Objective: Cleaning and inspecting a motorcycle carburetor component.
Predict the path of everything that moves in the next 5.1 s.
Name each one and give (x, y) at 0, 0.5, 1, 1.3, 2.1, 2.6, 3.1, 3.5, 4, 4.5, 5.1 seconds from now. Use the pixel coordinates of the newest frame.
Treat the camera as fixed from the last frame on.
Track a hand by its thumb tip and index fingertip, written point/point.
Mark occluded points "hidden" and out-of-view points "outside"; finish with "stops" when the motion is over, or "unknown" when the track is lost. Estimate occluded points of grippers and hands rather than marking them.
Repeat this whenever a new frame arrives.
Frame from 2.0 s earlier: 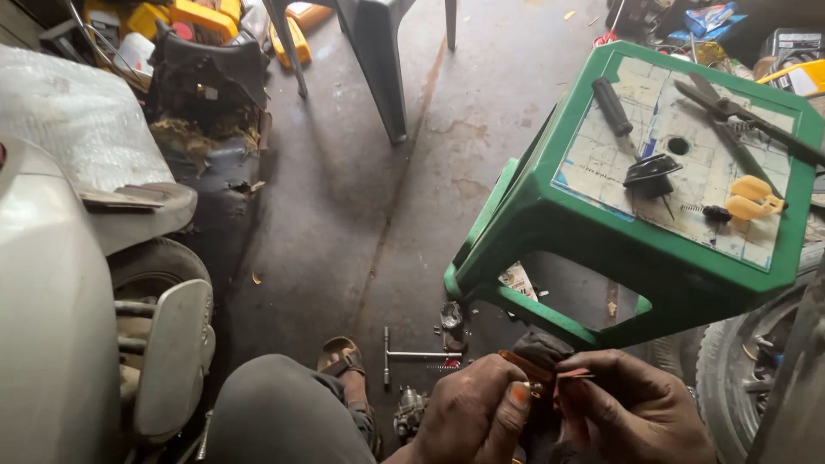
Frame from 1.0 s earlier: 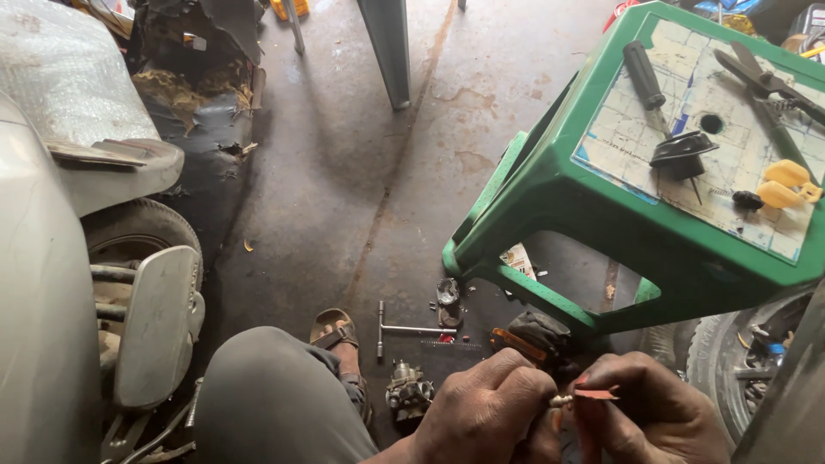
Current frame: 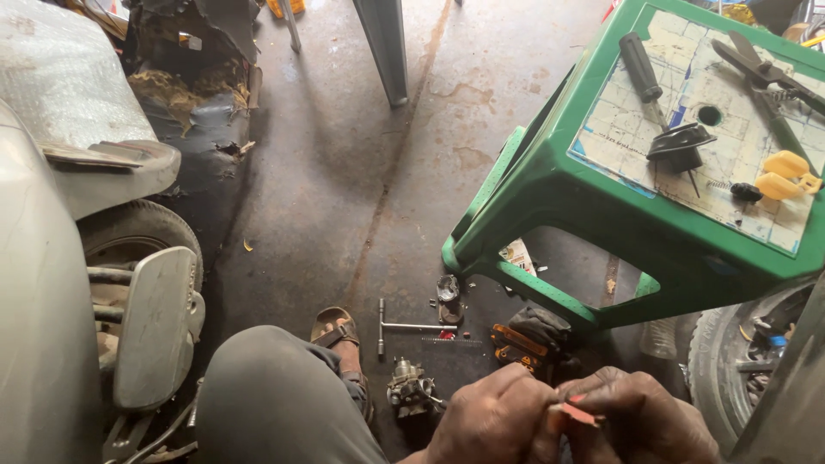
red sandpaper strip: (580, 415) (586, 406) (586, 390) (587, 397) (590, 401) (586, 397) (573, 371) (567, 374) (562, 356) (564, 380) (568, 368)
small brass screw: (557, 409) (563, 406) (557, 386) (562, 409) (561, 404) (556, 398) (548, 383) (543, 383) (543, 377) (537, 381) (540, 367)
left hand: (564, 417)/(552, 413) (571, 408)/(574, 388) (550, 382)/(543, 400) (567, 408)/(552, 409) (569, 405)/(560, 403) (561, 397)/(550, 393) (552, 387)/(542, 384) (552, 389)/(544, 380) (552, 384)/(545, 371) (549, 385)/(547, 377) (547, 370)/(548, 369)
right hand: (578, 417)/(590, 402) (578, 410)/(590, 396) (575, 402)/(575, 382) (581, 412)/(588, 407) (579, 422)/(575, 407) (577, 410)/(571, 397) (579, 391)/(569, 378) (568, 391)/(561, 368) (567, 379)/(567, 367) (556, 395)/(557, 385) (566, 375)/(566, 364)

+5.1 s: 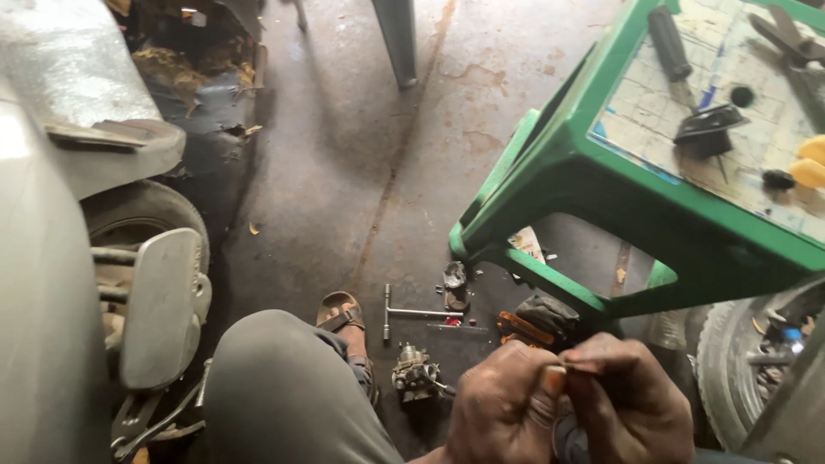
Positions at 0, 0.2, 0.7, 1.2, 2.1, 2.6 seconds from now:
left hand: (565, 372)/(565, 371) (550, 361)/(553, 370) (550, 364)/(548, 372) (563, 378)/(556, 381) (562, 379)/(552, 386) (557, 379)/(541, 387)
right hand: (581, 376)/(580, 365) (582, 370)/(576, 367) (571, 381)/(565, 355) (584, 387)/(585, 369) (578, 392)/(577, 381) (570, 392)/(568, 381)

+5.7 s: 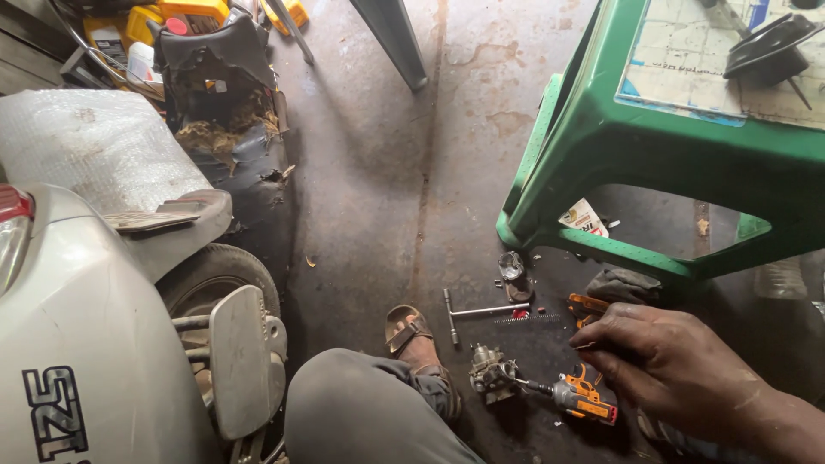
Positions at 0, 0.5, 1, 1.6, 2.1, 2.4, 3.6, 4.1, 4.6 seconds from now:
red sandpaper strip: (585, 345) outside (810, 28) outside stops
small brass screw: hidden hidden hidden hidden (567, 391) (561, 375) (558, 350) (581, 344) (635, 319)
black knob screw with spring: (823, 95) (823, 95) (823, 95) outside (597, 377) (582, 372) hidden hidden hidden
right hand: (594, 361)/(586, 344) outside (805, 36)/(817, 14) (820, 103)/(824, 83) (613, 385)/(599, 376) (595, 379)/(571, 364) (578, 346)/(577, 338) (599, 339)/(592, 344) (669, 333)/(651, 322)

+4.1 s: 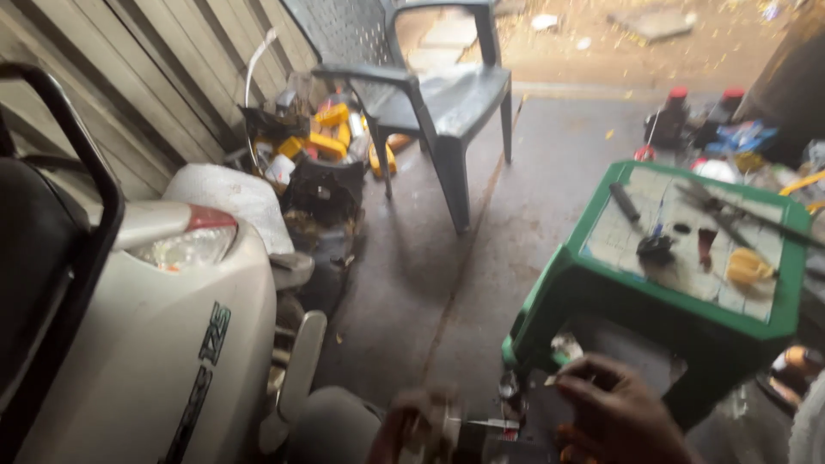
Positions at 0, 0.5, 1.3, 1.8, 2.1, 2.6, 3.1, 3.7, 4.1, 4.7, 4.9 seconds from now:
small brass screw: (552, 380) (583, 358) (590, 319) (620, 319) (593, 334) (589, 344) (609, 331) (598, 326) (583, 332) (597, 365) (603, 379)
metal carburetor body with round cap: hidden (520, 383) (553, 391) (569, 405) (547, 412) (557, 419) (575, 439) (553, 401) (549, 394) (590, 454) outside
right hand: (563, 376)/(559, 383) (600, 366)/(592, 362) (604, 333)/(602, 336) (637, 329)/(632, 330) (609, 340)/(601, 338) (602, 349)/(598, 348) (627, 335)/(618, 338) (614, 328)/(608, 330) (595, 335)/(591, 338) (620, 360)/(612, 364) (620, 372)/(608, 372)

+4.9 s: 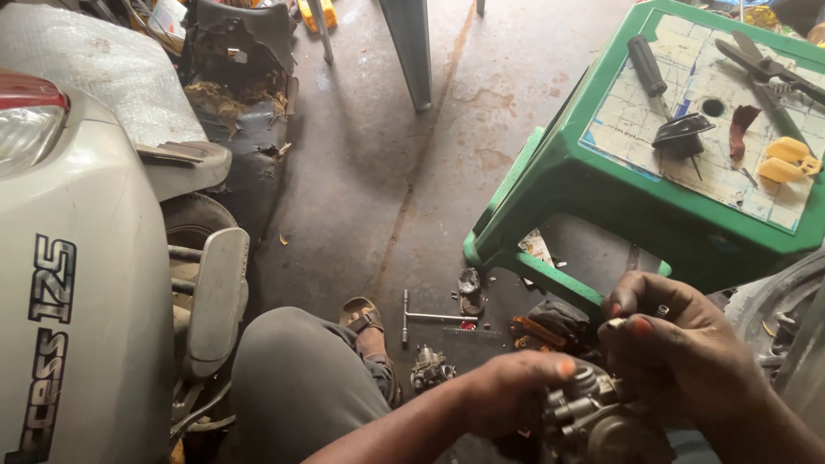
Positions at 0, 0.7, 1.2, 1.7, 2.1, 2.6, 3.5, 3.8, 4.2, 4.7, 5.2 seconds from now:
small brass screw: (616, 322) (642, 270) (596, 337) (535, 339) (532, 336) (529, 334) (512, 321) (514, 322) (508, 322) (513, 328) (518, 332)
metal carburetor body with round cap: (599, 419) (542, 343) (490, 314) (492, 294) (496, 295) (492, 290) stops
left hand: (567, 363)/(597, 388) (486, 339)/(556, 309) (449, 321)/(472, 279) (457, 302)/(472, 266) (465, 307)/(469, 266) (461, 300)/(470, 265) stops
right hand: (640, 316)/(622, 313) (667, 273)/(652, 272) (616, 337)/(611, 325) (547, 351)/(541, 329) (543, 349)/(531, 327) (548, 342)/(538, 323) (581, 340)/(574, 329) (560, 332)/(544, 324) (560, 344)/(540, 324) (558, 347)/(542, 322) (544, 342)/(531, 320)

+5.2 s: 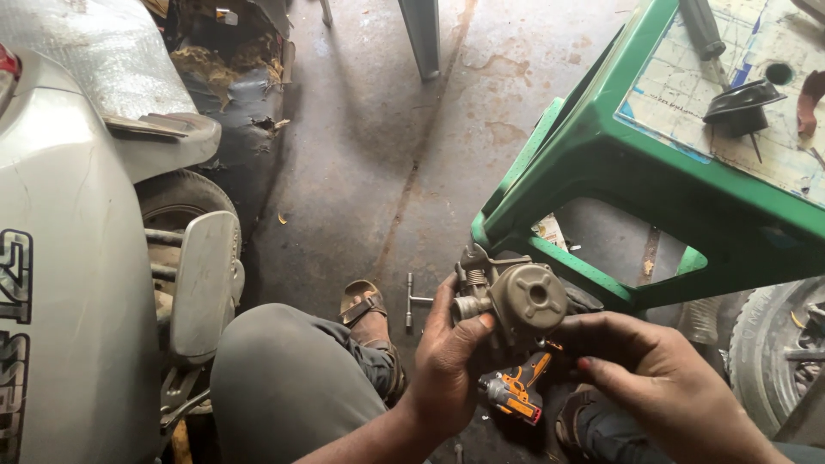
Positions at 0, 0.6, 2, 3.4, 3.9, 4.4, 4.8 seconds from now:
left hand: (483, 319)/(489, 269) (483, 315)/(487, 269) (482, 302)/(491, 283) (491, 304)/(478, 275) (485, 300)/(479, 277) (489, 302)/(479, 273) (491, 305)/(476, 270)
right hand: (580, 359)/(564, 331) (577, 347)/(564, 325) (569, 341)/(564, 321) (549, 338)/(550, 325) (543, 335)/(546, 323) (551, 336)/(547, 325) (554, 331)/(546, 320)

